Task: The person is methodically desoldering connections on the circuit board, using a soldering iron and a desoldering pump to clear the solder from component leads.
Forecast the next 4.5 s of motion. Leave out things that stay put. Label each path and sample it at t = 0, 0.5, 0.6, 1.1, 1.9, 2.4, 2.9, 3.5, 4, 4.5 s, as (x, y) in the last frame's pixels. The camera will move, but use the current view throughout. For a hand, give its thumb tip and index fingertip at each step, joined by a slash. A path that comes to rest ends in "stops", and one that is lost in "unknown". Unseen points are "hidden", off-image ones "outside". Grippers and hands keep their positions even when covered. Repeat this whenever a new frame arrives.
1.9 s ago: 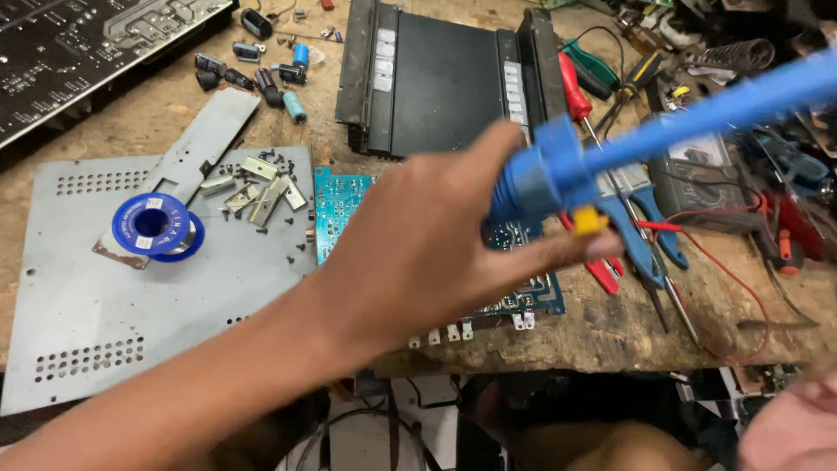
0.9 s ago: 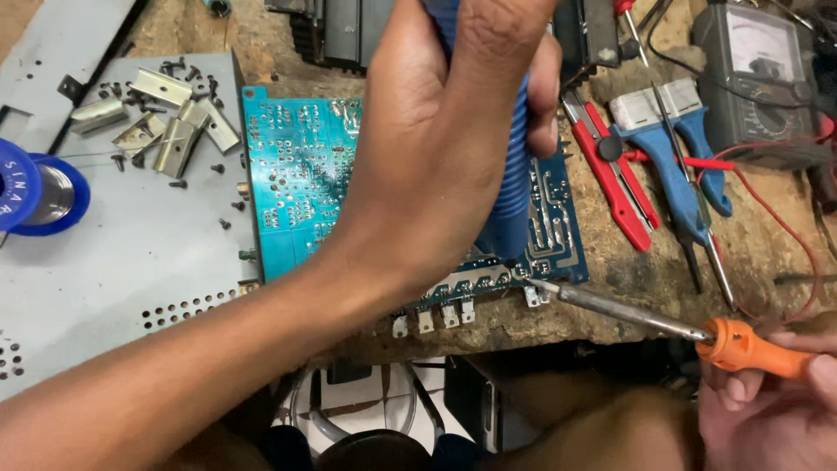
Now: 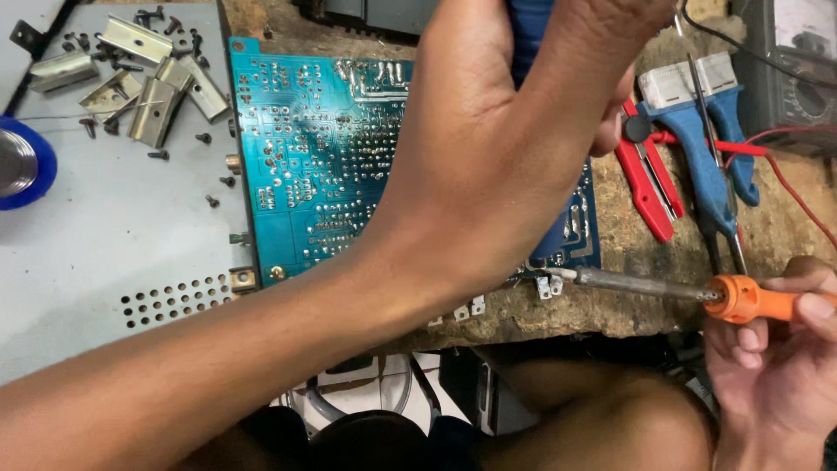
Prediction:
blue desoldering pump: (534, 46) (567, 57) (569, 58) (605, 62) (500, 261) (456, 344) (454, 404) (367, 434) hidden hidden
orange soldering iron: (726, 297) (727, 293) (725, 294) (726, 299) outside outside outside outside outside (826, 241)
right hand: (802, 303)/(781, 298) (802, 298)/(783, 290) (802, 299)/(785, 294) (804, 306)/(788, 302) outside outside outside outside outside outside

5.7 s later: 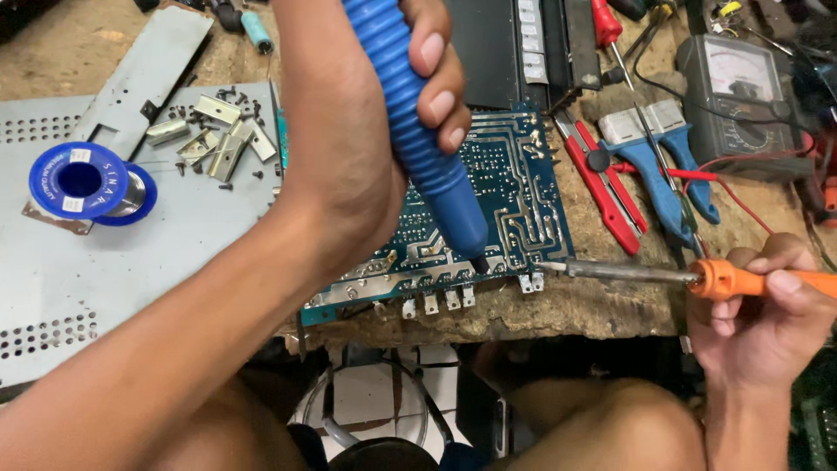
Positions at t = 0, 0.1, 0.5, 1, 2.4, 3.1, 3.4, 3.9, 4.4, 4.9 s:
blue desoldering pump: (403, 98) (405, 107) (399, 119) (416, 136) (498, 90) (578, 122) (598, 104) (329, 187) (338, 126) (335, 127)
orange soldering iron: (709, 279) (702, 281) (681, 275) (667, 271) (671, 261) (681, 268) (728, 270) (791, 259) outside outside
left hand: outside/(409, 47) outside/(422, 62) (381, 15)/(413, 73) (403, 47)/(420, 68) (544, 62)/(537, 79) (602, 98)/(567, 99) (622, 61)/(556, 81) outside (388, 172)/(342, 121) (369, 166)/(326, 120)
right hand: (776, 279)/(758, 278) (772, 283)/(753, 281) (751, 276)/(736, 278) (734, 272)/(724, 270) (726, 259)/(718, 257) (730, 261)/(721, 262) (785, 267)/(763, 270) outside/(825, 257) outside outside

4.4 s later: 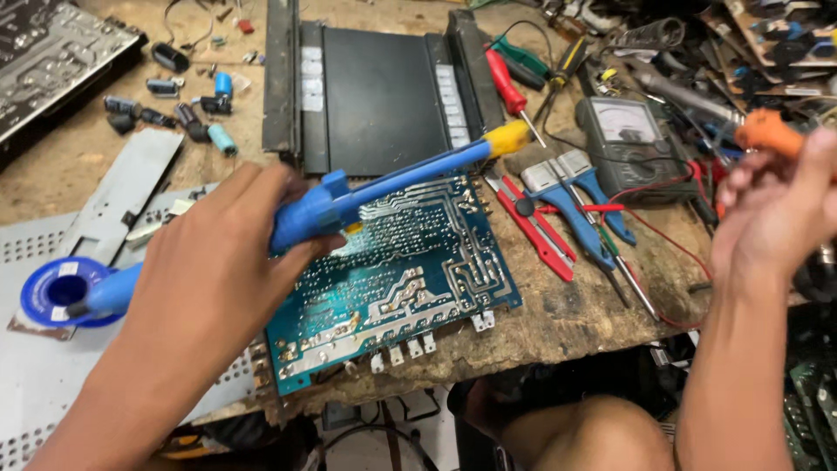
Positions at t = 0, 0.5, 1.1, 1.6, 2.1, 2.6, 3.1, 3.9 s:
blue desoldering pump: (288, 225) (279, 227) (250, 225) (203, 154) stops
orange soldering iron: (758, 128) (754, 45) (703, 39) stops
teal circuit board: (386, 279) (386, 279) (386, 279) (386, 279) (392, 252) (364, 218) (424, 136) (398, 120)
left hand: (338, 248)/(296, 213) (323, 244)/(284, 212) (314, 242)/(273, 206) (400, 298)/(372, 232) (375, 346)/(428, 284) (351, 214)/(361, 253) (382, 83)/(394, 87) (398, 84)/(382, 82)
right hand: (820, 137)/(751, 138) (800, 26)/(794, 49) (702, 85)/(703, 93) (512, 312)/(516, 272) (539, 288)/(550, 289) (570, 208)/(607, 186) (562, 124)/(536, 92) (550, 98)/(537, 108)

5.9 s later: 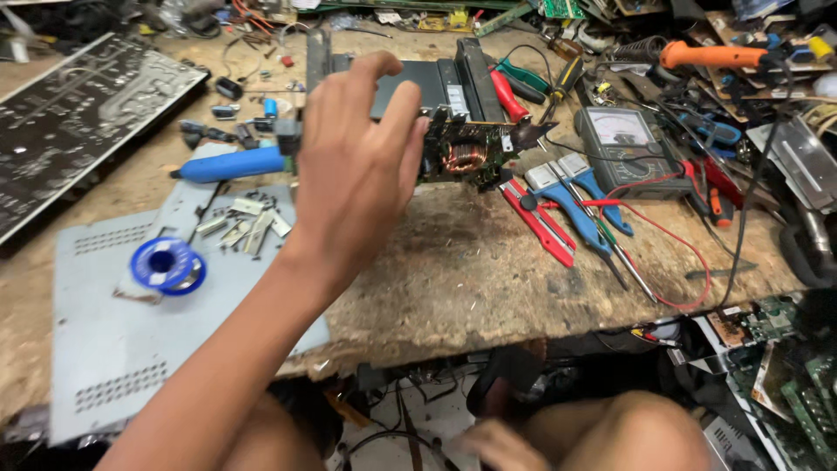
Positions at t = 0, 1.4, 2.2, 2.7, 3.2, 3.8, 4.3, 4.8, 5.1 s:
teal circuit board: (421, 147) (420, 159) (430, 152) (436, 147) (432, 133) (438, 144) (438, 137) (436, 143) (438, 145)
green-handled pliers: (521, 79) (521, 79) (521, 79) (521, 79) (521, 79) (519, 77) (519, 60) (699, 117) (690, 132)
left hand: (416, 115)/(403, 113) (414, 109)/(397, 92) (424, 106)/(403, 96) (435, 106)/(404, 101) (430, 90)/(407, 87) (435, 99)/(410, 91) (441, 108)/(416, 105) stops
right hand: (472, 459)/(462, 435) outside (623, 262)/(626, 243) (607, 225)/(608, 216) (520, 110)/(522, 108) (523, 113)/(523, 103) (537, 67)/(535, 90) (706, 132)/(694, 117) (699, 153)/(685, 147)

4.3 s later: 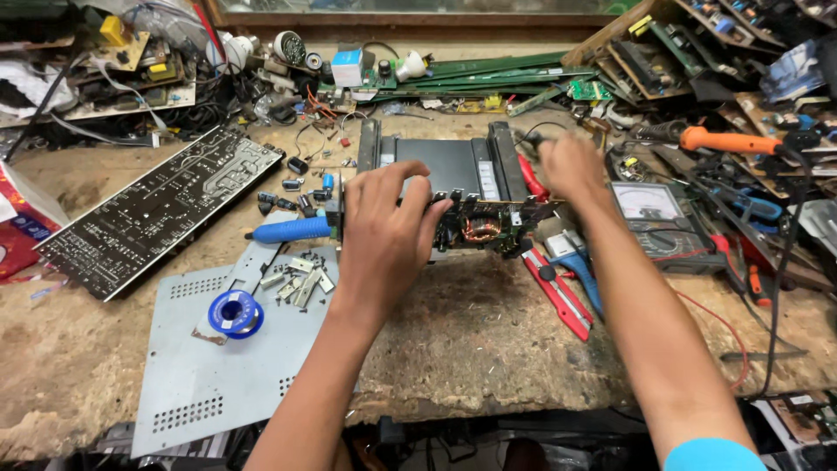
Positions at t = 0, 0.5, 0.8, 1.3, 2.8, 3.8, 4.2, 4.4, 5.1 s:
green-handled pliers: (539, 141) (681, 204) (671, 219) (669, 345) (532, 277) (515, 279) (523, 287) (531, 291) (527, 284)
right hand: (554, 148)/(552, 167) (684, 220)/(675, 205) (673, 240)/(669, 231) (677, 355)/(715, 367) (551, 292)/(541, 308) (524, 302)/(518, 315) (540, 310)/(519, 301) (551, 313)/(526, 309) (550, 303)/(532, 314)

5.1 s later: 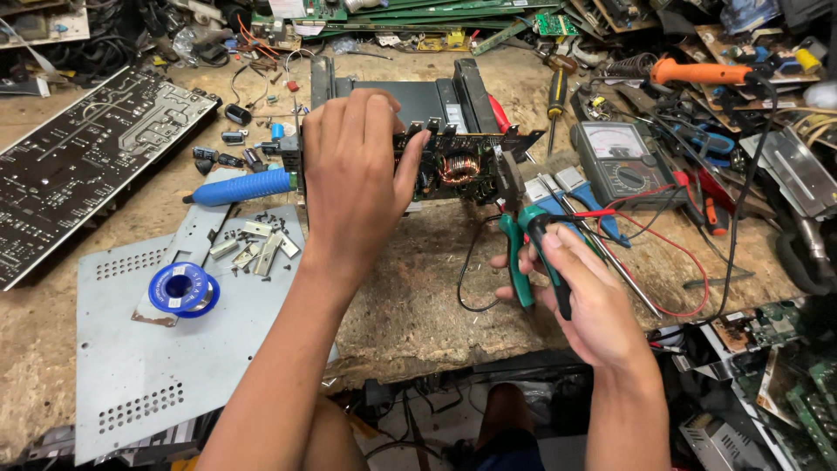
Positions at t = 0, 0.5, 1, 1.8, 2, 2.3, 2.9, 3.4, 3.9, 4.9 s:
teal circuit board: (421, 165) (425, 163) (427, 165) (430, 167) (430, 168) (430, 167) (430, 169) (435, 168) stops
green-handled pliers: (523, 222) (528, 219) (537, 218) (542, 214) (539, 212) (523, 217) (515, 220) (518, 224) stops
left hand: (427, 130)/(396, 131) (430, 128)/(398, 128) (434, 131)/(401, 128) (434, 137)/(405, 135) (434, 135)/(403, 134) (440, 136)/(402, 135) (440, 138)/(405, 134) (441, 137)/(407, 141) (441, 135)/(413, 133) (443, 139)/(413, 132)
right hand: (548, 240)/(528, 254) (556, 232)/(534, 247) (566, 234)/(549, 248) (574, 220)/(544, 240) (566, 221)/(551, 237) (537, 232)/(534, 252) (530, 238)/(519, 249) (524, 245)/(509, 249) stops

